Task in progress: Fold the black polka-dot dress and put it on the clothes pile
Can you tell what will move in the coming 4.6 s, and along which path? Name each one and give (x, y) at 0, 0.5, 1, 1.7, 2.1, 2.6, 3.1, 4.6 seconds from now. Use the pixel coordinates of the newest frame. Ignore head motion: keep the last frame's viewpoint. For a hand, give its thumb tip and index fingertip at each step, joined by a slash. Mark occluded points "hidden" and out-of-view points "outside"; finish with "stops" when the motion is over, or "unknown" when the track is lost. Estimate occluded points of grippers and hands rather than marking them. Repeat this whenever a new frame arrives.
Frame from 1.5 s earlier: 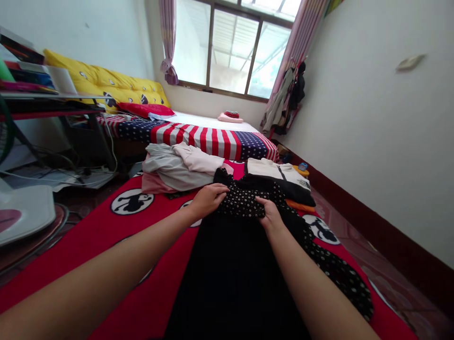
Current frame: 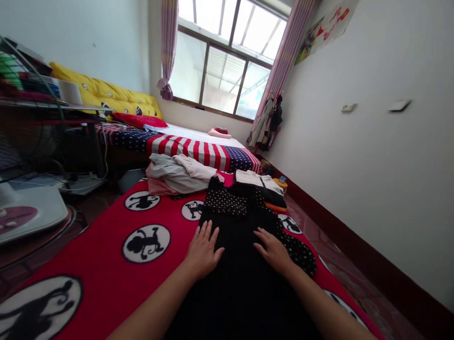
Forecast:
black polka-dot dress: (238, 247) hidden hidden (229, 266) (241, 263) (233, 256) hidden (228, 250)
left hand: (222, 248)/(218, 228) (225, 256)/(226, 247) (215, 241)/(218, 234) (186, 228)/(183, 221) (202, 188)/(205, 186) (217, 130)/(224, 133) unknown

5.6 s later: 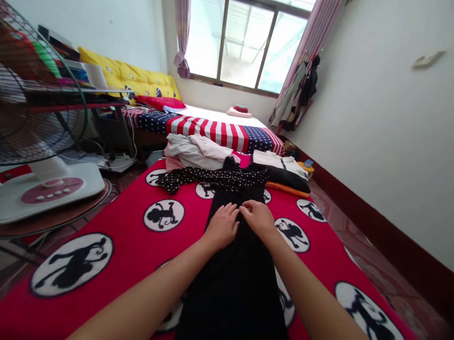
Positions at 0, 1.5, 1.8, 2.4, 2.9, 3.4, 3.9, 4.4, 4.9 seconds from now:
black polka-dot dress: (236, 227) (237, 231) (239, 228) (236, 226) (235, 218) (237, 211) (237, 206) stops
left hand: (239, 223)/(242, 211) (214, 213)/(216, 207) (219, 227)/(225, 215) (205, 248)/(211, 249) (190, 195)/(192, 190) (207, 194)/(208, 189) (210, 172)/(210, 175) (189, 173)/(187, 170) (185, 178)/(176, 170)
right hand: (242, 206)/(242, 208) (241, 298)/(229, 301) (245, 320)/(241, 289) outside (241, 195)/(241, 186) (251, 173)/(250, 171) (254, 165)/(254, 168) (235, 180)/(234, 175) (222, 181)/(220, 182)

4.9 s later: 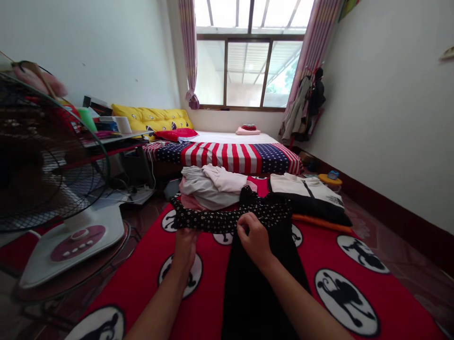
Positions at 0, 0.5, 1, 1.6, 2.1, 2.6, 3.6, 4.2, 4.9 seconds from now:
black polka-dot dress: (261, 263) (263, 277) (263, 275) (262, 278) (260, 277) (259, 272) (261, 270) (260, 265) (265, 269)
left hand: (201, 227)/(191, 217) (166, 251)/(158, 244) (168, 249)/(160, 250) (148, 244)/(162, 236) unknown
right hand: (241, 226)/(239, 227) (249, 246)/(243, 238) (258, 240)/(259, 222) (258, 239)/(254, 230) (259, 229)/(254, 225) (256, 204)/(256, 205) (270, 208)/(264, 206) (273, 202)/(273, 197) (294, 226)/(295, 229)

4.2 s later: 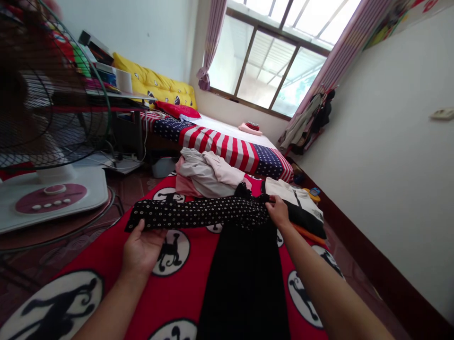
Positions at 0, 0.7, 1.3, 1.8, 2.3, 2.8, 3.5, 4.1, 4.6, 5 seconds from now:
black polka-dot dress: (247, 257) (249, 261) (248, 264) (249, 261) (255, 263) (246, 262) (250, 260) (252, 260) (254, 260) (258, 259)
left hand: (145, 220)/(148, 209) (151, 222)/(156, 207) (160, 222)/(165, 208) (174, 209)/(179, 195) (256, 239)/(258, 235) (231, 223)/(219, 215) (253, 218)/(243, 203) (224, 218)/(228, 215) (228, 223)/(224, 215) (285, 239)/(285, 223)
right hand: (268, 203)/(268, 199) (281, 229)/(281, 232) (273, 228)/(270, 232) (252, 219)/(245, 215) (275, 232)/(275, 231) (270, 216)/(265, 215) (260, 223)/(263, 214) (267, 230)/(265, 223) (283, 210)/(286, 212) (376, 188)/(387, 190)

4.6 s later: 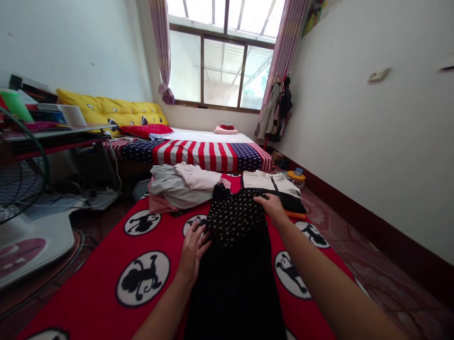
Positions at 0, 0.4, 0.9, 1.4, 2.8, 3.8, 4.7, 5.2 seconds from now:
left hand: (201, 228)/(199, 221) (254, 225)/(253, 211) (279, 234)/(273, 217) (215, 198)/(224, 197) (229, 222)/(232, 210) (240, 228)/(240, 215) (247, 259)/(253, 249) (218, 227)/(228, 212)
right hand: (253, 199)/(257, 200) (317, 154)/(325, 154) (334, 145)/(340, 142) (240, 157)/(241, 155) (245, 235)/(241, 218) (266, 226)/(265, 215) (260, 231)/(262, 221) (262, 231)/(259, 220)

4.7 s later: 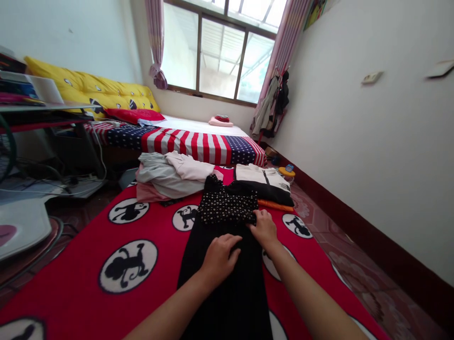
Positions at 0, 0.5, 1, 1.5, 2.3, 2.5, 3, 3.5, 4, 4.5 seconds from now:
black polka-dot dress: (227, 246) (224, 246) (224, 245) (220, 244) (219, 244) (218, 243) (222, 245) stops
left hand: (236, 247)/(242, 238) (209, 217)/(219, 203) (217, 172)/(228, 169) (195, 182)/(208, 177) (215, 188)/(230, 174) (213, 187)/(226, 171) (224, 190)/(217, 169) (233, 213)/(233, 211) (232, 216)/(234, 206) (205, 193)/(203, 191)
right hand: (250, 222)/(253, 212) (252, 222)/(250, 211) (246, 203)/(245, 202) (227, 218)/(228, 205) (223, 199)/(222, 202) (223, 195)/(219, 199) (251, 183)/(249, 182) (277, 194)/(277, 188) (274, 193)/(279, 196) (235, 185)/(236, 184)

